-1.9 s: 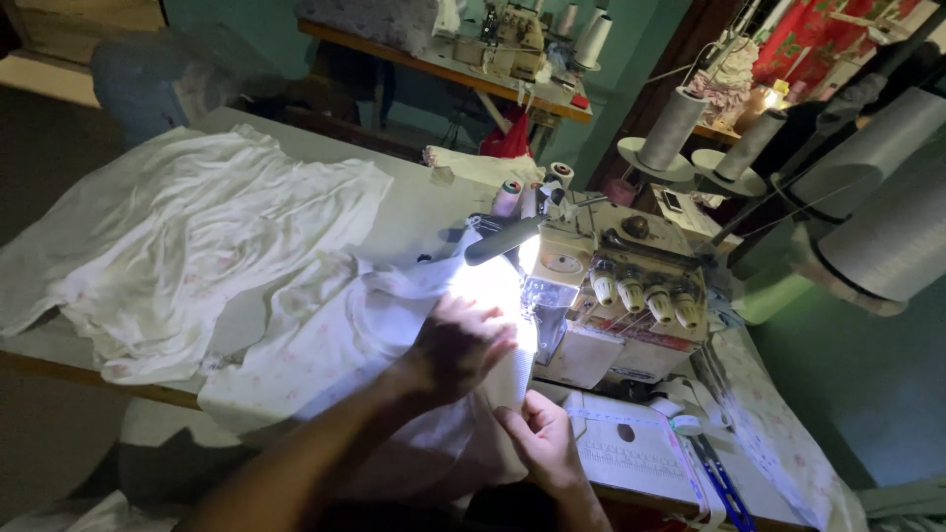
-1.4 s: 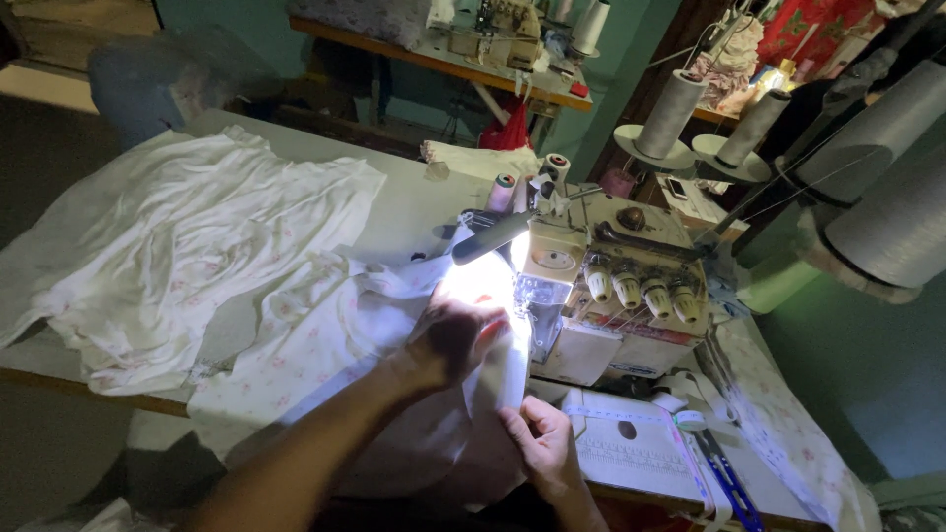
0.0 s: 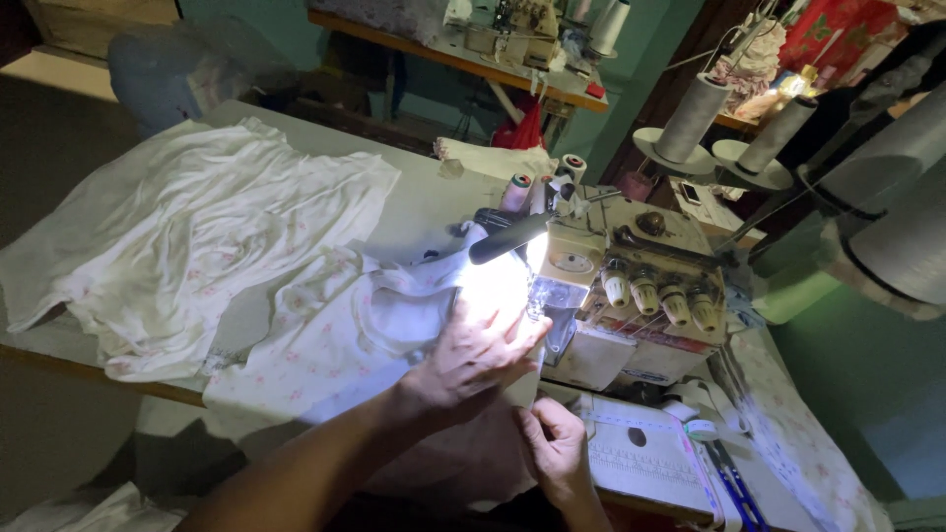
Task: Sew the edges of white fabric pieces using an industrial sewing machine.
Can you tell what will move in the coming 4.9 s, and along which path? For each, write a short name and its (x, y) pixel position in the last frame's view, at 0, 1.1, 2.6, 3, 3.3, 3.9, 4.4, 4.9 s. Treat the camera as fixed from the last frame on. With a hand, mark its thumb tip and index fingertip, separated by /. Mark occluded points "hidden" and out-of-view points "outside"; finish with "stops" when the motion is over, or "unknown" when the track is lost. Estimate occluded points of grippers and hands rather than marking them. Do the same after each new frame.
white floral-print garment: (381, 362) (390, 365) (400, 362) (401, 361) (402, 361) (404, 355) stops
left hand: (532, 365)/(549, 322) (531, 324)/(530, 309) (502, 359)/(537, 335) (530, 366)/(532, 355) (531, 375)/(532, 367) (532, 345)/(529, 344) (522, 369)/(537, 354) (526, 364)/(531, 355)
right hand: (520, 410)/(531, 438) (583, 400)/(546, 378) (528, 416)/(519, 410) (524, 419)/(521, 422) (529, 416)/(518, 419) (517, 389)/(517, 399) (511, 398)/(512, 412) (508, 409)/(508, 416)

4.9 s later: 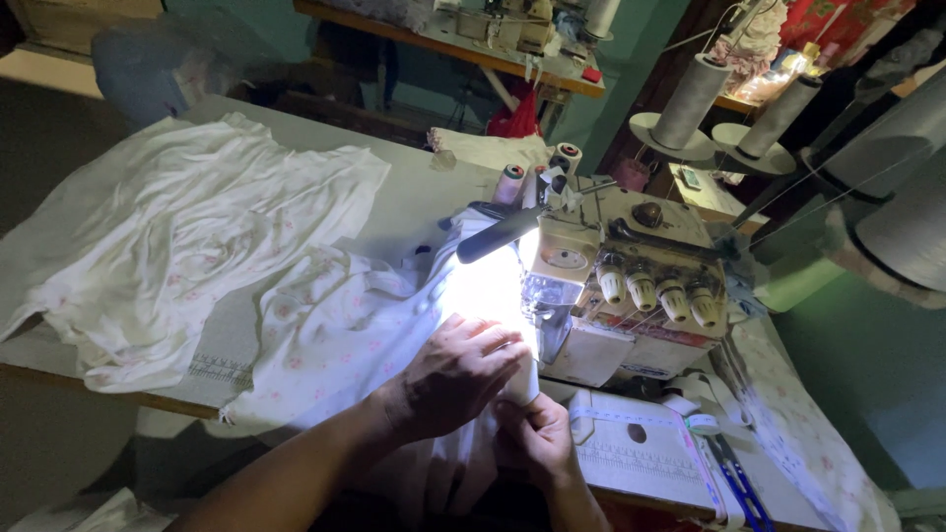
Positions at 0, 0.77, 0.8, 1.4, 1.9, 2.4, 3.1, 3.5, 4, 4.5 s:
white floral-print garment: (393, 352) (393, 346) (393, 349) (372, 366) (394, 422) (359, 436) (364, 442) (347, 446) (270, 456) (383, 492)
left hand: (517, 365)/(522, 356) (520, 351)/(527, 336) (519, 353)/(524, 336) (475, 399)/(471, 394) (302, 400)/(303, 394) (296, 381)/(270, 365) (222, 437)/(264, 425) (320, 496)/(319, 498) (290, 397)/(308, 366) (262, 358)/(312, 372)
right hand: (503, 408)/(502, 415) (489, 377)/(477, 388) (486, 379)/(476, 393) (513, 404)/(492, 384) (560, 406)/(570, 387) (450, 426)/(452, 423) (513, 423)/(503, 419) (414, 472)/(402, 488) (507, 465)/(560, 477) (554, 459)/(554, 462)

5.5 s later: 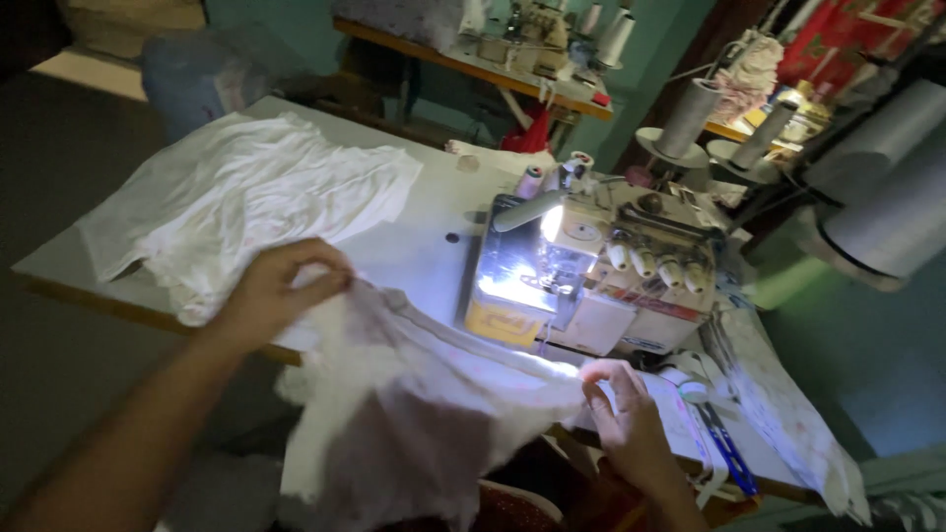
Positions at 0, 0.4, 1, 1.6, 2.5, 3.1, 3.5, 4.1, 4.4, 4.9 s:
white floral-print garment: (414, 414) (371, 373) (412, 373) (422, 345) (440, 342) (444, 345) stops
left hand: (344, 286)/(345, 278) (283, 204)/(288, 204) (283, 199)/(289, 210) (520, 309)/(529, 292) (530, 301)/(525, 296) (530, 299)/(522, 301) (522, 284)/(517, 296) (527, 311)/(519, 314) stops
right hand: (588, 386)/(583, 384) (601, 361)/(588, 369) (595, 343)/(583, 341) (535, 254)/(538, 254) (546, 321)/(555, 305) (552, 323)/(539, 294) (566, 327)/(552, 305) (534, 305)/(535, 302) (543, 296)/(537, 289) (538, 303)/(539, 286)

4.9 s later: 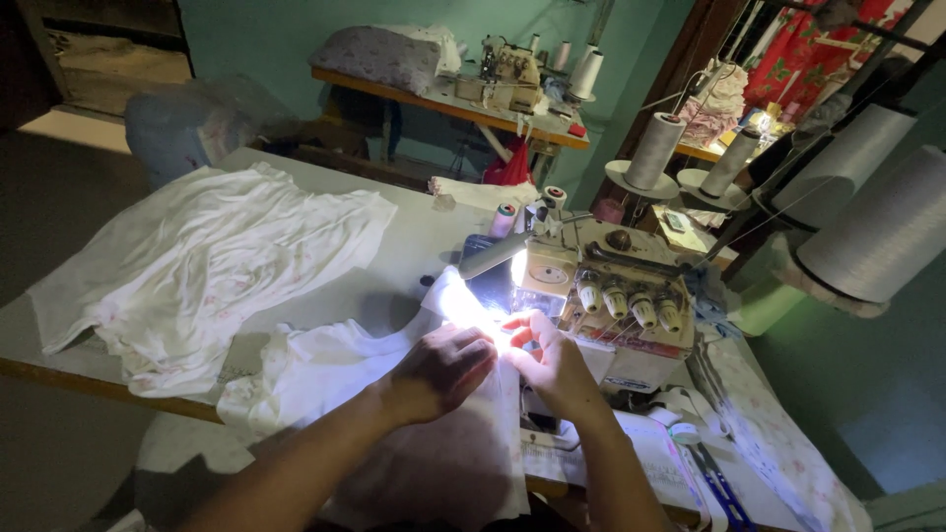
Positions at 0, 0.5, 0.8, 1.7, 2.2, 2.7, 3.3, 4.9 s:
left hand: (493, 362)/(488, 367) (490, 371)/(485, 372) (487, 365)/(484, 368) (507, 347)/(499, 359) (498, 352)/(510, 349) (520, 336)/(522, 334) (511, 332)/(500, 344) (487, 352)/(526, 346)
right hand: (508, 354)/(508, 335) (511, 350)/(506, 335) (496, 355)/(501, 335) (524, 363)/(531, 379) (527, 361)/(530, 368) (516, 400)/(522, 383) (515, 426)/(512, 447) (504, 407)/(507, 415)

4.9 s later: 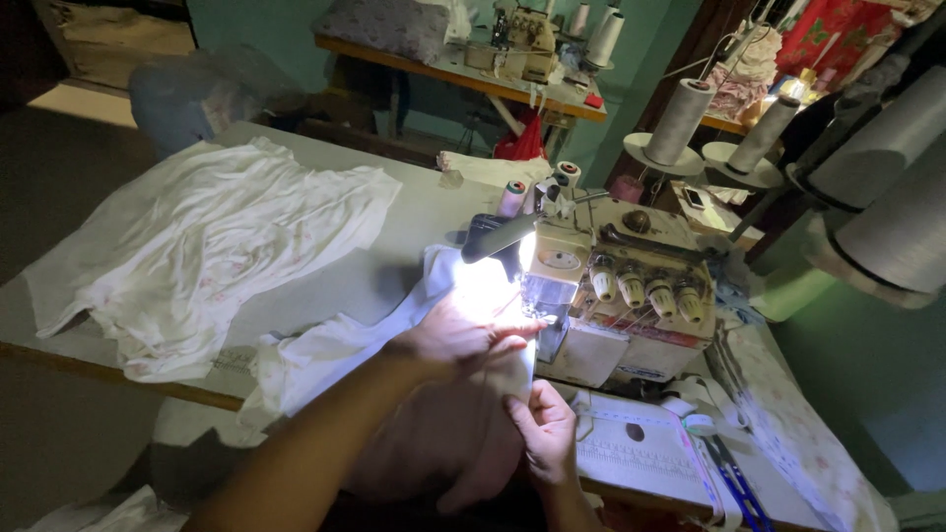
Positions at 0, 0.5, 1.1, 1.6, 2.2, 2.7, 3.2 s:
white floral-print garment: (402, 387) (409, 393) (387, 407) (382, 421) (376, 444) (377, 444) (374, 431)
left hand: (492, 339)/(534, 334) (329, 374)/(331, 380) outside outside outside outside outside
right hand: (509, 399)/(512, 406) (483, 515)/(479, 506) outside outside outside outside outside

